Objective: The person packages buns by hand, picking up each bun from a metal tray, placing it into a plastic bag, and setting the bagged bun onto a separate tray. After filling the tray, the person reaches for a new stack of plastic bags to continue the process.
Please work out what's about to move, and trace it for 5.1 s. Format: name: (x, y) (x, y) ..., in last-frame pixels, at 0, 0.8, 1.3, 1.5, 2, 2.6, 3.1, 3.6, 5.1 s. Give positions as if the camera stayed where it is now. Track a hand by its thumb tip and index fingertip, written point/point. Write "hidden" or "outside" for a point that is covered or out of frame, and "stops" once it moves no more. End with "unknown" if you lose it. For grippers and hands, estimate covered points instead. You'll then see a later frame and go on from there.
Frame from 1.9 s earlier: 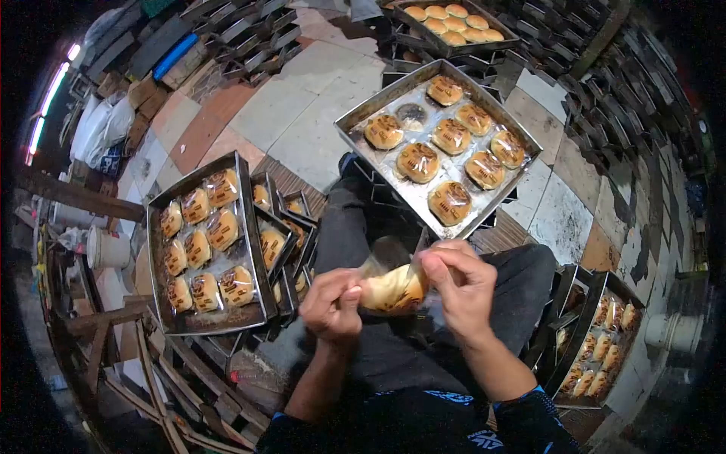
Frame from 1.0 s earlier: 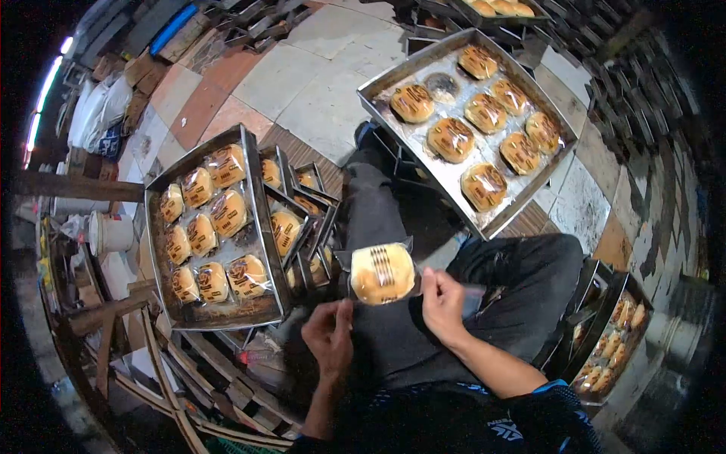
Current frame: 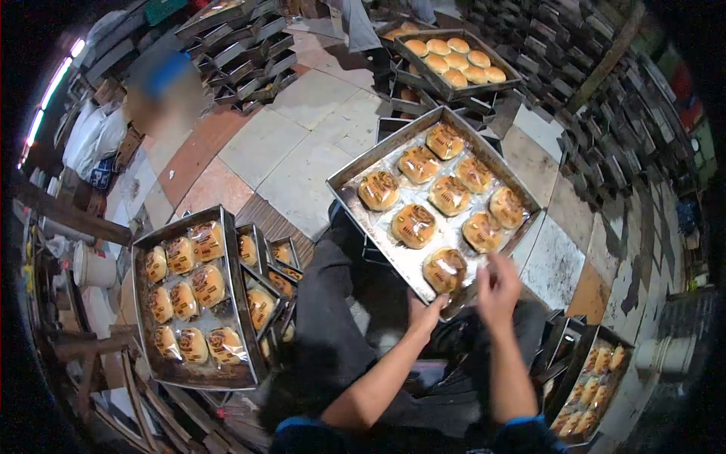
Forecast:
metal tray of wrapped buns: (437, 208) (201, 308) (187, 308) stops
round golden bun: hidden (443, 236) (443, 236) (443, 236) (443, 236) (442, 234) (449, 236) (418, 334) (362, 385)
clear printed plastic bag: hidden hidden hidden hidden (427, 368) (354, 304) (369, 306) (392, 329) (362, 399)
left hand: (446, 296)/(421, 279) (198, 425)/(189, 404) (195, 419)/(192, 421) (404, 373)/(400, 359) (418, 373)/(412, 368) (322, 294)/(324, 293) (328, 290)/(333, 288) (370, 323)/(367, 303) (320, 393)/(313, 384)
right hand: (485, 266)/(492, 253) (288, 316)/(298, 302) (365, 317)/(378, 311) (422, 349)/(431, 357) (453, 364)/(453, 361) (448, 215)/(456, 217) (451, 238)/(461, 227) (438, 367)/(443, 336) (414, 384)/(416, 378)

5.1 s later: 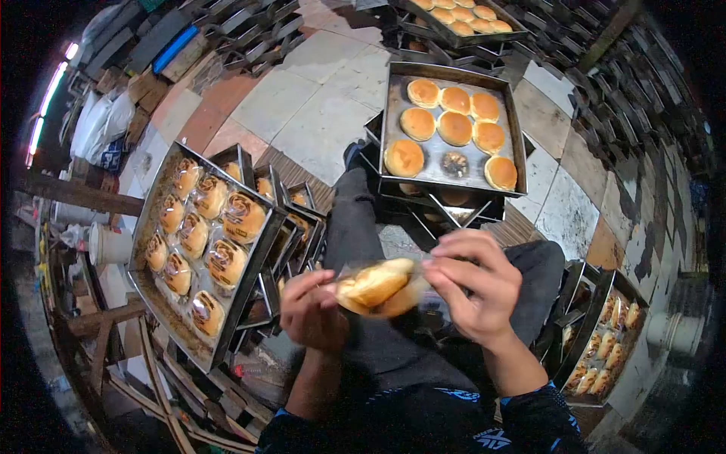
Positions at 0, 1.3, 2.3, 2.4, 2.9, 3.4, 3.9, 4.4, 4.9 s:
round golden bun: (378, 288) (385, 225) (455, 162) stops
round golden bun: (404, 158) (404, 158) (404, 158) (404, 158) (405, 165) (409, 233) (334, 238) (352, 245) (377, 285)
clear printed plastic bag: (378, 291) (385, 220) hidden hidden hidden hidden hidden hidden hidden
clear printed plastic bag: hidden hidden (414, 243) (376, 216) (365, 230) (380, 220) (338, 256) (356, 262) (373, 293)
left hand: (333, 289)/(326, 279) (318, 232)/(323, 230) (369, 224)/(371, 224) (332, 216)/(333, 219) (314, 221)/(319, 218) (336, 225)/(355, 200) (293, 267)/(334, 220) (316, 255)/(358, 227) (317, 287)/(316, 281)
right hand: (433, 270)/(434, 260) (389, 219)/(398, 199) (461, 225)/(457, 221) (430, 187)/(423, 192) (393, 141)/(402, 145) (422, 279)/(422, 236) (413, 377)/(391, 365) (420, 298)/(426, 275) (424, 279)/(431, 269)

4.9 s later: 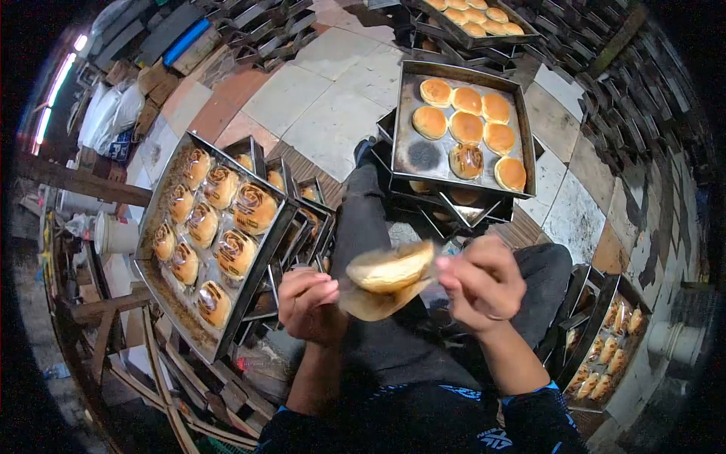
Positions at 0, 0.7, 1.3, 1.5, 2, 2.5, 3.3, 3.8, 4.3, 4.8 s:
round golden bun: (389, 278) (370, 264) (403, 195) (429, 155) stops
round golden bun: (510, 174) (510, 174) (510, 174) (510, 174) (510, 174) (505, 174) (419, 246) (379, 242) (386, 235) (424, 295)
clear printed plastic bag: (387, 284) (368, 259) (402, 189) hidden hidden hidden hidden hidden hidden hidden
clear printed plastic bag: hidden hidden hidden hidden (465, 273) (398, 223) (423, 245) (385, 264) (393, 260) (429, 297)
left hand: (330, 277)/(329, 271) (332, 283)/(332, 290) (376, 226)/(370, 221) (437, 285)/(435, 272) (448, 279)/(442, 265) (356, 209)/(359, 209) (380, 225)/(396, 196) (326, 253)/(377, 213) (357, 228)/(388, 209) (383, 296)/(381, 250)
right hand: (438, 270)/(445, 261) (410, 261)/(413, 277) (419, 174)/(422, 180) (454, 174)/(460, 179) (506, 251)/(504, 245) (502, 157)/(510, 158) (447, 289)/(442, 258) (418, 355)/(415, 345) (397, 365)/(390, 353) (442, 288)/(448, 279)

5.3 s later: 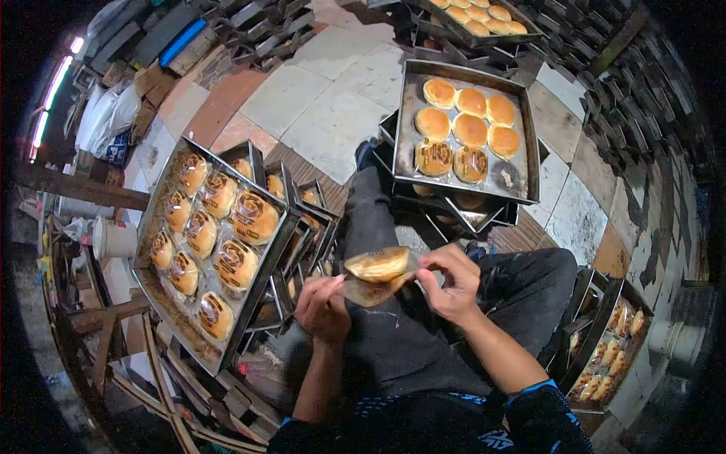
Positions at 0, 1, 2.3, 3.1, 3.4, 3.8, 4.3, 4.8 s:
round golden bun: (378, 272) (410, 236) (511, 178) stops
round golden bun: (433, 123) (433, 123) (429, 125) (433, 127) (461, 144) (420, 260) (420, 247) (365, 236)
clear printed plastic bag: (378, 278) (413, 235) hidden hidden hidden hidden hidden hidden
clear printed plastic bag: hidden hidden (394, 229) (397, 214) (380, 204) (401, 218) (417, 272) (373, 268)
left hand: (341, 280)/(339, 278) (355, 233)/(358, 233) (346, 212)/(346, 212) (352, 206)/(353, 201) (333, 202)/(340, 203) (346, 235)/(377, 186) (381, 255)/(421, 222) (332, 242)/(376, 223)
right hand: (416, 270)/(420, 265) (417, 238)/(428, 211) (425, 106)/(436, 112) (422, 101)/(435, 113) (491, 132)/(474, 129) (435, 327)/(423, 297) (437, 350)/(430, 317) (452, 440)/(455, 429)

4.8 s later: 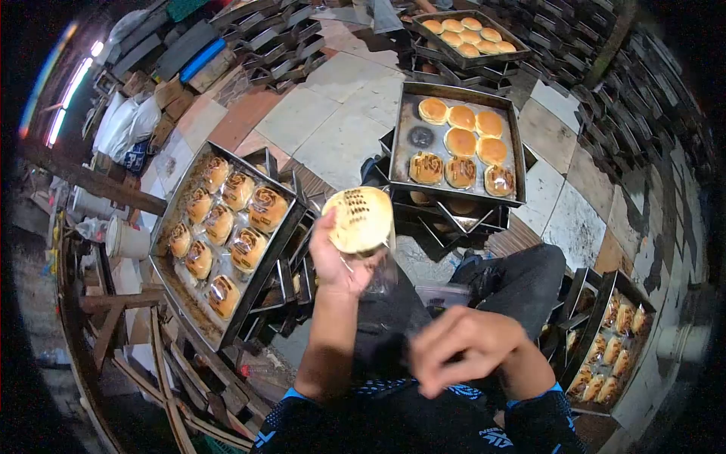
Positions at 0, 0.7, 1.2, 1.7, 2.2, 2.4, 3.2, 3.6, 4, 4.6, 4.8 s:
round golden bun: (358, 220) (400, 251) (385, 231) (361, 273) (429, 147) stops
round golden bun: (491, 150) (491, 150) (491, 150) (491, 150) (491, 150) (491, 150) (491, 150) (499, 174) (501, 173) (497, 168) (493, 166)
clear printed plastic bag: (361, 236) (382, 247) (365, 210) (356, 253) hidden hidden hidden hidden hidden hidden hidden
clear printed plastic bag: hidden hidden hidden hidden hidden hidden (417, 215) (392, 217) (402, 210) (410, 206) (407, 201)
left hand: (328, 212)/(364, 200) (342, 259)/(336, 256) (356, 229)/(351, 224) (324, 257)/(325, 265) (438, 260)/(430, 243) (429, 289)/(434, 284) (374, 207)/(372, 209) (348, 200)/(353, 202) (354, 201)/(356, 202) (361, 201)/(363, 201) (360, 197)/(361, 199)
right hand: (424, 379)/(428, 370) (428, 242)/(430, 233) (392, 191)/(396, 201) (392, 254)/(388, 240) (451, 142)/(457, 149) (449, 209)/(456, 193) (480, 203)/(475, 205) (509, 157)/(507, 163) (513, 158)/(515, 163) (504, 152)/(496, 158) (499, 149)/(492, 156)

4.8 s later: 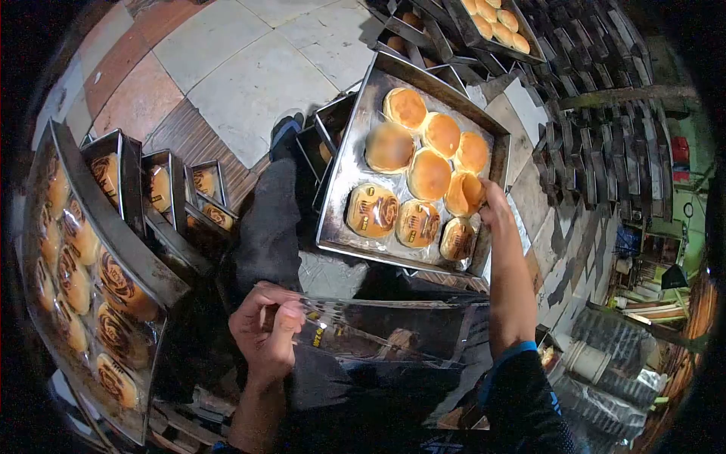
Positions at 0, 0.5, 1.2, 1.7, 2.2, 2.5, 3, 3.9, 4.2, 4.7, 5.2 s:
round golden bun: (464, 193) (512, 230) (437, 452) outside (381, 405) (318, 390) outside (298, 386) (297, 372) (479, 198) (479, 198)
clear printed plastic bag: (380, 335) (363, 316) (375, 432) outside outside (336, 430) outside (304, 396) (310, 397) hidden hidden
clear printed plastic bag: hidden hidden hidden hidden hidden hidden hidden hidden hidden (391, 380) (425, 398)
left hand: (291, 302)/(290, 303) (289, 296)/(295, 288) outside/(355, 400) unknown
right hand: (480, 176)/(465, 177) (544, 230)/(523, 218) outside outside outside outside/(418, 450) outside (363, 374)/(359, 379) (327, 407)/(325, 376) (474, 253)/(467, 260) (479, 371)/(483, 371)

